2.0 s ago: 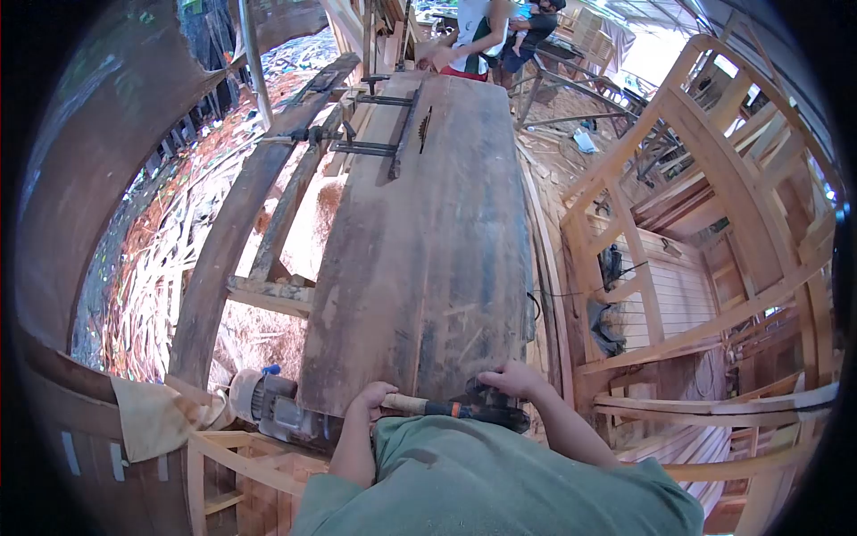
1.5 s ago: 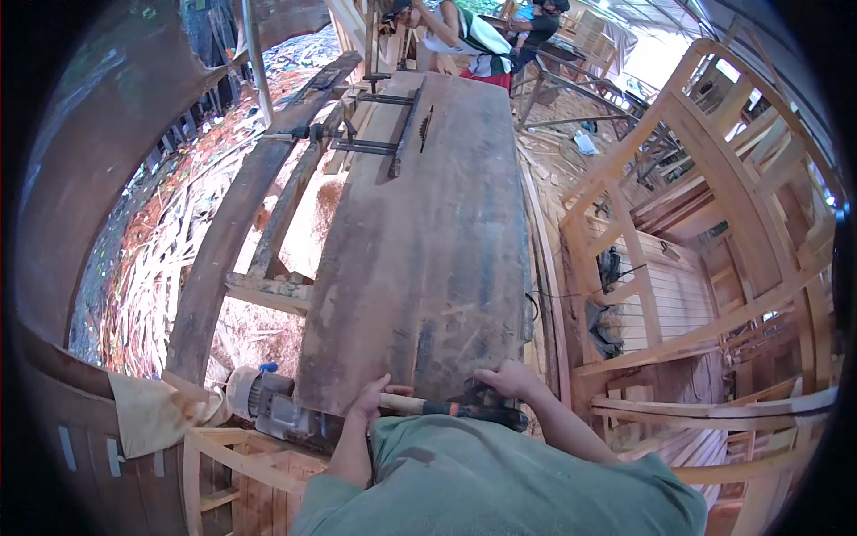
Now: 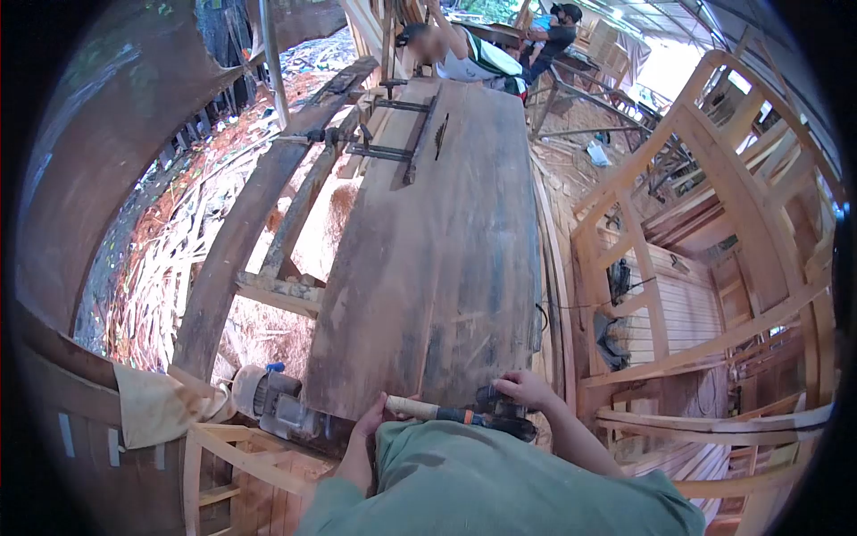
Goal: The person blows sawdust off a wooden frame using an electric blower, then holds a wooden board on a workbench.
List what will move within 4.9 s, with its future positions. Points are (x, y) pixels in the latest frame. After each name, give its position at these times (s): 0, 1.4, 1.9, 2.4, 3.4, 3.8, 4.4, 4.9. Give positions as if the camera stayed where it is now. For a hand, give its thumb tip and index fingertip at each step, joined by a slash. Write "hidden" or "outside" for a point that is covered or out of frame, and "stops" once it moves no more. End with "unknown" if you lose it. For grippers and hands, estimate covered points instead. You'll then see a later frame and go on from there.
left hand: (381, 390)/(417, 400) (387, 364)/(417, 375) (396, 384)/(397, 405) (393, 378)/(423, 400) (393, 374)/(411, 391) (392, 373)/(402, 391) stops
right hand: (497, 384)/(502, 387) (501, 409)/(497, 397) (503, 412)/(501, 398) (505, 409)/(502, 398) (494, 390)/(503, 389) stops

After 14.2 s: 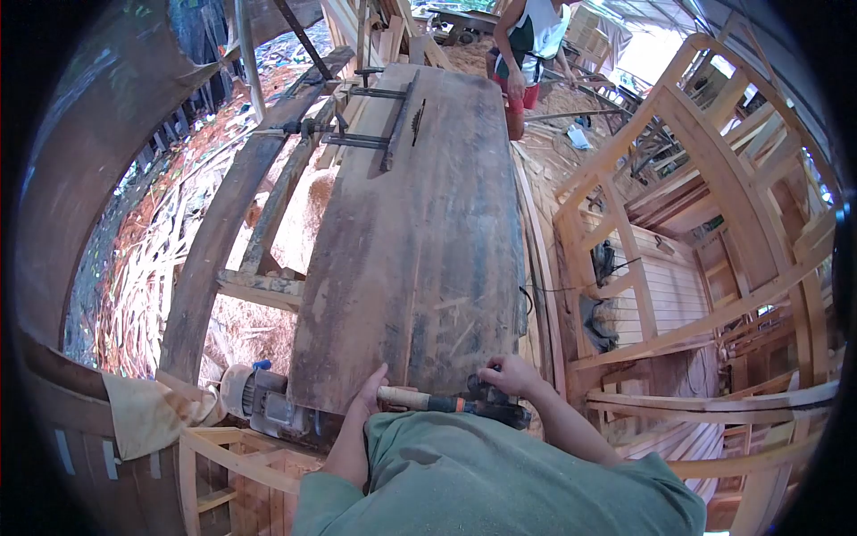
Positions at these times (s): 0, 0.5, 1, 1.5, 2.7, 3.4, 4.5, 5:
left hand: (383, 364)/(385, 383) (383, 364)/(383, 383) (382, 363)/(385, 383) (382, 365)/(400, 383) (390, 364)/(397, 380) (393, 368)/(392, 380) (394, 373)/(413, 390) (403, 381)/(402, 397)
right hand: (482, 373)/(490, 372) (483, 373)/(491, 373) (482, 373)/(492, 371) (482, 373)/(490, 371) (478, 369)/(486, 366) (477, 369)/(484, 365) (488, 359)/(491, 358) (496, 401)/(501, 385)

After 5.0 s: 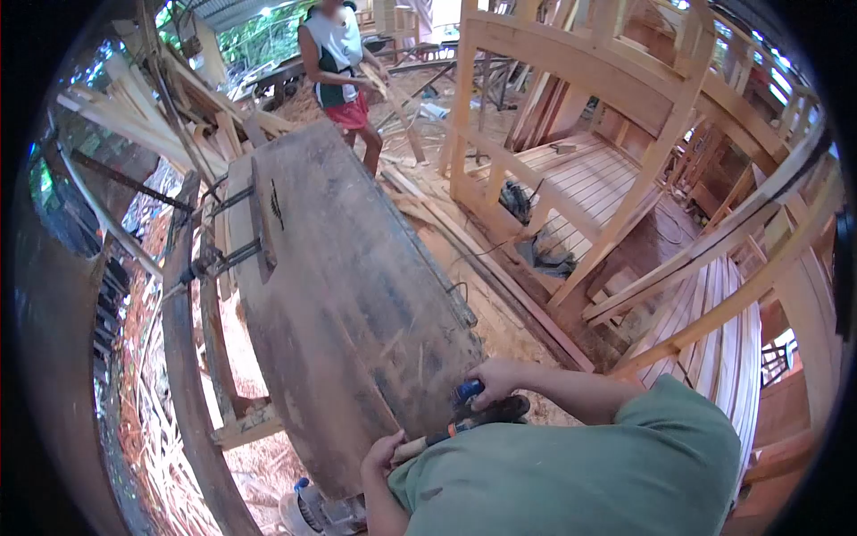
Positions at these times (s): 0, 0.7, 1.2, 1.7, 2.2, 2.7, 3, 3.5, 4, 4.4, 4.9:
right hand: (474, 405)/(473, 387) (472, 400)/(468, 381) (469, 398)/(469, 377) (474, 396)/(459, 377) (474, 394)/(467, 376) (472, 396)/(464, 375) (465, 400)/(464, 383) (448, 393)/(458, 384) (447, 396)/(457, 385) (443, 388)/(454, 378) (443, 387)/(453, 376)

